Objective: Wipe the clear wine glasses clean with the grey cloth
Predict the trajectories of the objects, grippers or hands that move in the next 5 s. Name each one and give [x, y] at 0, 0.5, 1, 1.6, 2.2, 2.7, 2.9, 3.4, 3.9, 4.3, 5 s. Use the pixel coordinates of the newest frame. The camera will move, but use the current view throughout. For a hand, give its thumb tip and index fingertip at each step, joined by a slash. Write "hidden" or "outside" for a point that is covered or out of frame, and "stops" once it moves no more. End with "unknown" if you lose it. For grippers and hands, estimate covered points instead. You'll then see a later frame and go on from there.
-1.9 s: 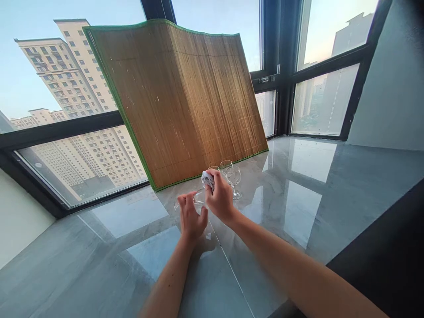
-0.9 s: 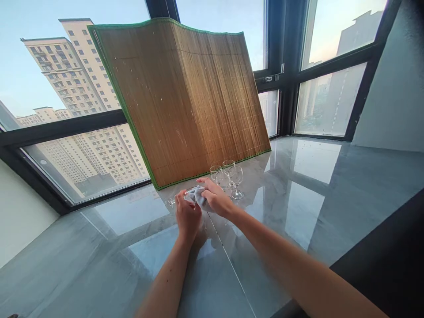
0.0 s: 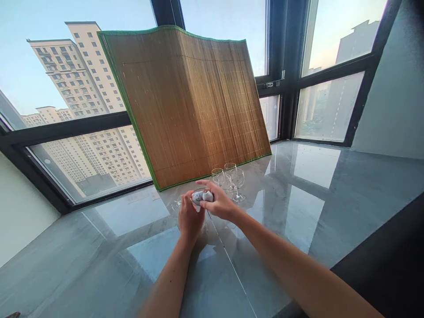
grey cloth: [202, 197] [214, 184] [207, 193] [269, 150] [254, 170] [250, 172] stops
clear wine glass: [193, 199] [205, 185] [200, 194] [201, 198] [214, 203] [219, 204] [218, 203] [227, 194] [235, 189] [238, 196] [237, 194]
left hand: [200, 203]/[194, 193] [203, 201]/[190, 188] [205, 208]/[203, 194] [209, 212]/[211, 201] [223, 225]/[226, 210] [229, 222]/[231, 209] [223, 217]/[230, 201] [230, 199]/[236, 195] [234, 192]/[243, 188] [233, 203]/[236, 203] [233, 191]/[241, 193]
right hand: [202, 205]/[195, 185] [211, 186]/[212, 174] [208, 199]/[200, 181] [274, 149]/[278, 143] [256, 171]/[256, 165] [252, 174]/[251, 166] stops

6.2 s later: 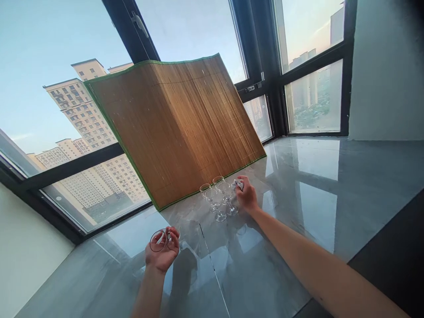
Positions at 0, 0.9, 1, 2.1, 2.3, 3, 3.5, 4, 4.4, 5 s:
clear wine glass: [161, 240] [158, 240] [158, 237] [151, 229] [151, 229] [150, 230] [148, 230] stops
left hand: [166, 235]/[165, 229] [153, 237]/[167, 224] [153, 238]/[167, 224] [149, 237]/[157, 227] [143, 241]/[158, 228] [142, 243]/[159, 232] [140, 245]/[157, 232] [144, 240]/[157, 228] [141, 237]/[153, 228] [142, 236]/[150, 229]

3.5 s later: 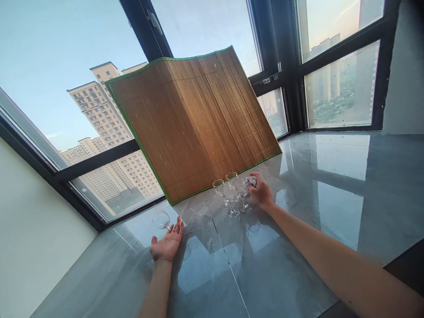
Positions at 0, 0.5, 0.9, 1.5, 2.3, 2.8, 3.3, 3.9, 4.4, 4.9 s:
clear wine glass: [228, 199] [228, 199] [228, 199] [228, 199] [228, 199] [228, 199] [226, 199] [205, 206] [181, 211] [181, 213]
left hand: [156, 235]/[171, 224] [160, 230]/[171, 220] [157, 227]/[167, 220] [157, 227]/[164, 221] [158, 231]/[168, 225] [176, 230]/[174, 233] [229, 199]/[214, 197] [215, 205]/[206, 202] [187, 212]/[178, 210] unknown

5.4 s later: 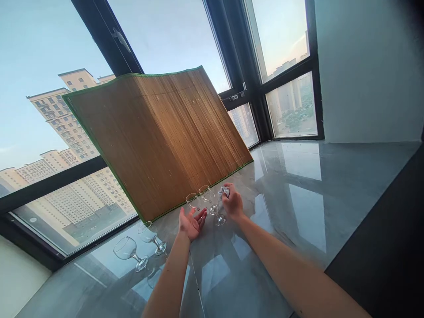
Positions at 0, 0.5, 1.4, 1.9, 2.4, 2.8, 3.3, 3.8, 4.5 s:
clear wine glass: [194, 203] [196, 205] [139, 258] [123, 278] [113, 282] stops
clear wine glass: [215, 208] [215, 208] [215, 208] [215, 208] [215, 208] [215, 208] [215, 208] [215, 210] [182, 239]
left hand: [184, 208]/[197, 207] [185, 201]/[200, 207] [133, 250]/[153, 248] [112, 276]/[137, 269] [105, 280]/[120, 280] [104, 303]/[117, 291] [200, 229]/[203, 224] [206, 202]/[219, 210] [168, 228]/[185, 235]

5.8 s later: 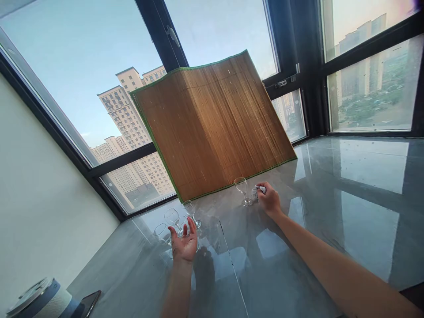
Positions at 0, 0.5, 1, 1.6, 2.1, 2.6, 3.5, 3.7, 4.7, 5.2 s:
grey cloth: [260, 190] [259, 190] [260, 190] [260, 188] [256, 191] [251, 192] [250, 195] [249, 195] [247, 196] [245, 197]
clear wine glass: [242, 189] [242, 189] [242, 189] [242, 189] [245, 194] [215, 211] [182, 244] [182, 247] stops
left hand: [173, 225]/[182, 225] [172, 223]/[181, 222] [179, 227]/[183, 226] [240, 199]/[229, 195] [247, 194]/[246, 194] [219, 215]/[214, 213] [190, 250]/[177, 246] [187, 266]/[182, 276] [186, 265]/[180, 261] [184, 262]/[174, 246]
right hand: [260, 190]/[256, 187] [259, 190]/[256, 187] [259, 190]/[256, 187] [260, 189]/[257, 185] [258, 190]/[255, 185] [252, 193]/[249, 189] [251, 194]/[248, 190] [250, 196]/[247, 191] [247, 196]/[245, 192] [246, 197]/[242, 193]

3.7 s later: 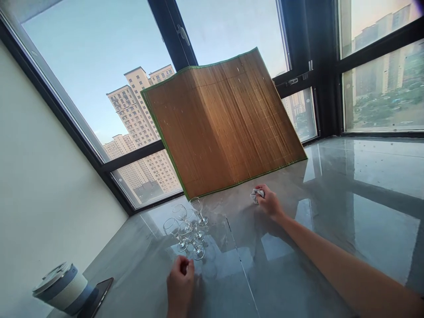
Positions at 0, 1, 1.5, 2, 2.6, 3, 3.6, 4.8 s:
grey cloth: [258, 194] [255, 195] [253, 195] [253, 197] [253, 198] [244, 201] [235, 197] [229, 203]
clear wine glass: [191, 241] [191, 241] [191, 241] [191, 239] [237, 217] [229, 214] [226, 210] [224, 211]
left hand: [196, 260]/[191, 269] [195, 258]/[189, 254] [193, 255]/[183, 240] [194, 247]/[187, 237] [238, 225]/[234, 219] [229, 221]/[228, 216] [225, 220]/[225, 214] [225, 220]/[222, 214]
right hand: [259, 195]/[255, 190] [256, 195]/[253, 191] [254, 196]/[251, 192] [254, 197]/[250, 193] [254, 197]/[251, 189] [244, 201]/[247, 185] [235, 204]/[233, 191] [234, 205]/[233, 188]

